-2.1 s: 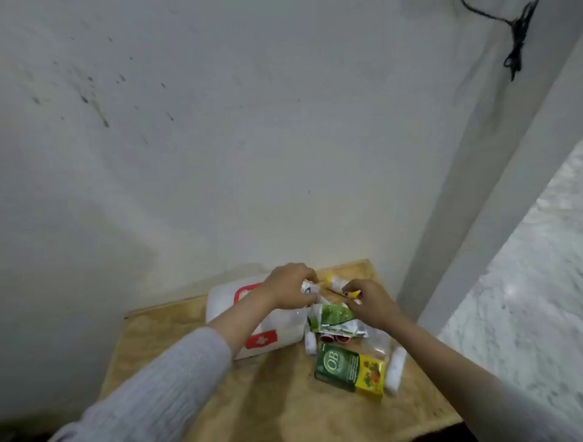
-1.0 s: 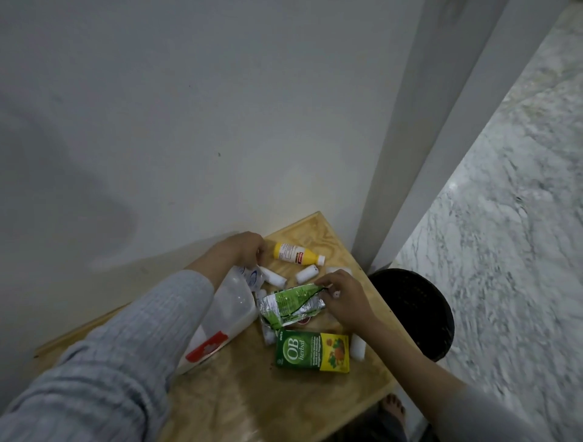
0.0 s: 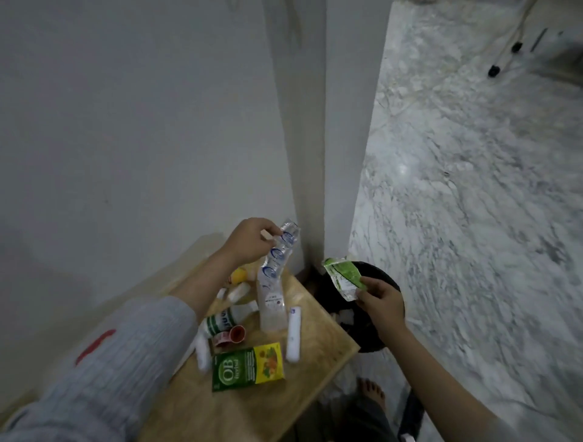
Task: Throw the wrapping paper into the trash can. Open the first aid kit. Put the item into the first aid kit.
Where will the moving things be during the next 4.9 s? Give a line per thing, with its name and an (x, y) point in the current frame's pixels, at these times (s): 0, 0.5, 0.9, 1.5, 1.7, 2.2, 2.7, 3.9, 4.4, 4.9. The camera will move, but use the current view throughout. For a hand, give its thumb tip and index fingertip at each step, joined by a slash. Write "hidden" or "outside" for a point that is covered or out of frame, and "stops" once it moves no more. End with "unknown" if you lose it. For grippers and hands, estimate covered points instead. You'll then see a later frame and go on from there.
green foil wrapper: (343, 277) (374, 292) (374, 292) hidden hidden hidden hidden hidden hidden hidden
clear wrapper strip with blue print: (279, 251) (374, 281) hidden hidden hidden hidden hidden hidden hidden hidden
white first aid kit with clear lid and red handle: (114, 351) (114, 351) (114, 351) (114, 351) (114, 351) (129, 356) (117, 388) (107, 353) (102, 368) (102, 368)
left hand: (273, 242)/(278, 236) (354, 275)/(344, 264) (349, 280)/(343, 265) (99, 425)/(84, 399) (111, 433)/(78, 403) (117, 416)/(74, 404) outside (110, 426)/outside (102, 427)/(15, 439) (102, 429)/(23, 438)
right hand: (357, 291)/(360, 281) (394, 301)/(400, 295) (380, 294)/(379, 286) (158, 386)/(143, 372) (135, 396)/(120, 383) (160, 385)/(123, 380) (132, 421)/(126, 406) (57, 310)/(38, 291) (230, 380)/(223, 366) (262, 389)/(260, 373)

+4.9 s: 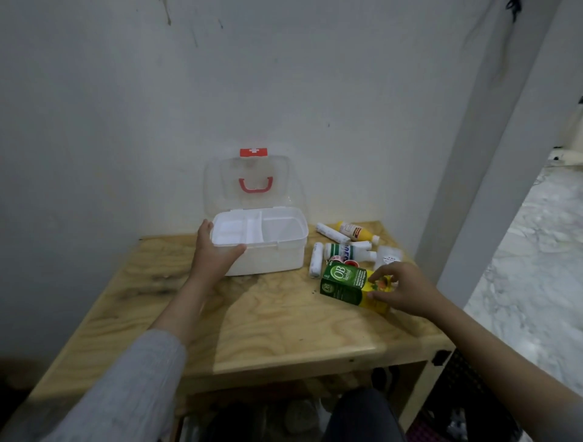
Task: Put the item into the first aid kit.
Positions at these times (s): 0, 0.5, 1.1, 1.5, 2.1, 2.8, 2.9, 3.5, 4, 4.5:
green and yellow OB Herbal box: (356, 286) (317, 212) (271, 228) (269, 233) stops
clear plastic packet with round label: (388, 259) (388, 259) (388, 259) (388, 259) (388, 259) (387, 261) (386, 260) (388, 247) (326, 207) (274, 219)
left hand: (244, 246)/(207, 220) (246, 242)/(215, 215) (248, 236)/(226, 223) stops
right hand: (366, 295)/(367, 284) (329, 221)/(332, 208) (273, 232)/(275, 223) (273, 243)/(277, 238) (285, 230)/(276, 213) (374, 271)/(392, 264) (372, 271)/(392, 265) (383, 251)/(394, 260) (338, 226)/(342, 215) (286, 226)/(280, 216)

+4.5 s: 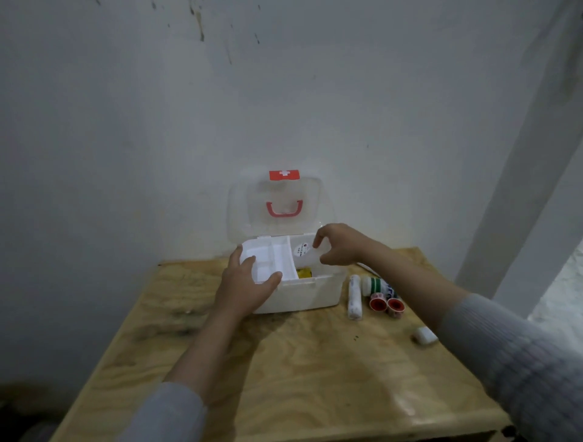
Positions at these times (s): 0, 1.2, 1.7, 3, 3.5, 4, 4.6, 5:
clear plastic packet with round label: (308, 250) (304, 261) (300, 261) (300, 261) hidden hidden hidden hidden
yellow bottle with white cap: (398, 263) (398, 263) (398, 263) (402, 243) (327, 252) (305, 267) stops
white bottle with green label: (376, 287) (376, 287) (376, 287) (376, 287) (376, 287) (376, 287) (376, 287) (391, 284)
right hand: (322, 258)/(314, 246) (303, 266)/(302, 257) (311, 258)/(301, 244) (421, 247)/(422, 238) (340, 238)/(340, 226) (320, 259)/(318, 251) (417, 301)/(412, 288) (419, 288)/(417, 281)

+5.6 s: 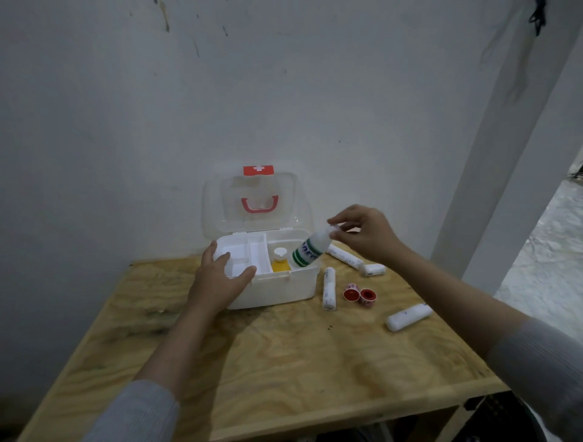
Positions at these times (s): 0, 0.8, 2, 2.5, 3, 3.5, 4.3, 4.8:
white bottle with green label: (313, 246) (303, 256) stops
long white gauze roll: (409, 317) (409, 317) (352, 246) (336, 250) (339, 251) (332, 248) (297, 223) (288, 235)
long white gauze roll: (345, 257) (345, 257) (345, 257) (345, 257) (345, 257) (328, 257) (308, 238) (306, 235)
right hand: (331, 231)/(329, 221) (352, 279)/(346, 268) (359, 252)/(363, 250) (333, 260)/(339, 260) (342, 252)/(344, 245) (335, 263)/(338, 260) (321, 231)/(313, 226) (312, 239)/(300, 237)

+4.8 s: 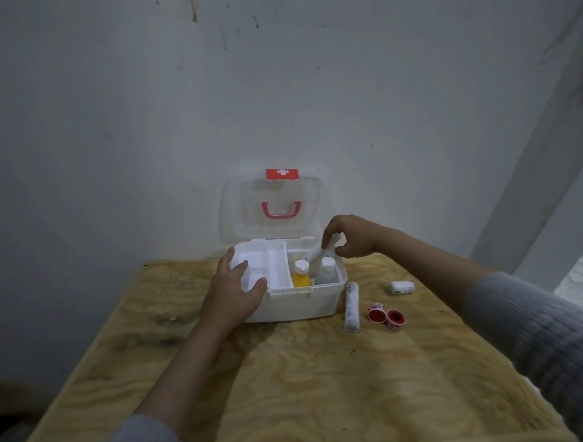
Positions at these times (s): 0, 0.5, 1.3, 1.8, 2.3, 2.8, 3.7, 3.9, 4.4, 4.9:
long white gauze roll: (332, 248) (330, 254) (325, 246) (321, 255) stops
long white gauze roll: (352, 306) (352, 306) (352, 306) (352, 306) (352, 306) (352, 306) (352, 306) (354, 302) (354, 306) (314, 263)
short white gauze roll: (402, 287) (402, 287) (402, 287) (402, 287) (395, 282) (284, 238) (253, 277) stops
left hand: (265, 276)/(245, 257) (265, 274)/(245, 257) (265, 275)/(245, 258) (264, 275)/(245, 258) (264, 276)/(245, 259) (263, 278)/(241, 250) (247, 282)/(237, 255) stops
right hand: (336, 251)/(323, 248) (370, 246)/(361, 238) (326, 237)/(322, 234) (389, 260)/(385, 254) (396, 285)/(395, 279) (288, 237)/(287, 227) (358, 295)/(358, 292) (346, 322)/(346, 313) (359, 325)/(356, 324) (329, 285)/(328, 277)

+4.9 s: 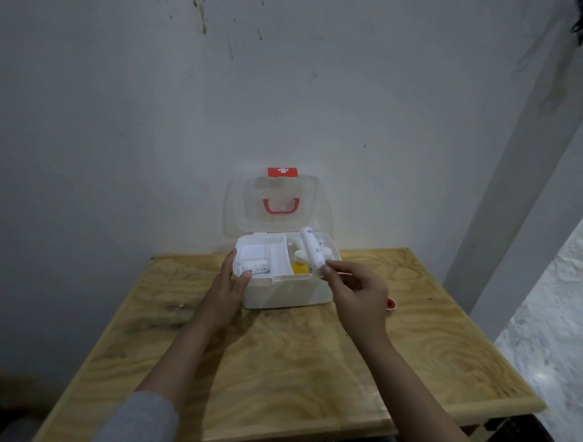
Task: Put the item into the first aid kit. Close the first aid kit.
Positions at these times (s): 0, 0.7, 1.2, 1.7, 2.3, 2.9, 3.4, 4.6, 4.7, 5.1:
long white gauze roll: (312, 251) (277, 254) stops
red and white tape roll: (371, 298) (371, 298) (370, 298) (369, 297) (366, 291) (364, 289) (299, 225) (244, 252) stops
red and white tape roll: (391, 304) (391, 304) (388, 303) (386, 302) (386, 302) hidden hidden (260, 248) stops
right hand: (326, 269)/(325, 261) (285, 261)/(283, 259) (349, 287)/(345, 276) (367, 297)/(367, 287) (376, 302)/(376, 287) (366, 291)/(367, 285) (304, 231)/(303, 224) (288, 191)/(288, 164) (285, 190)/(286, 164) (290, 183)/(286, 172)

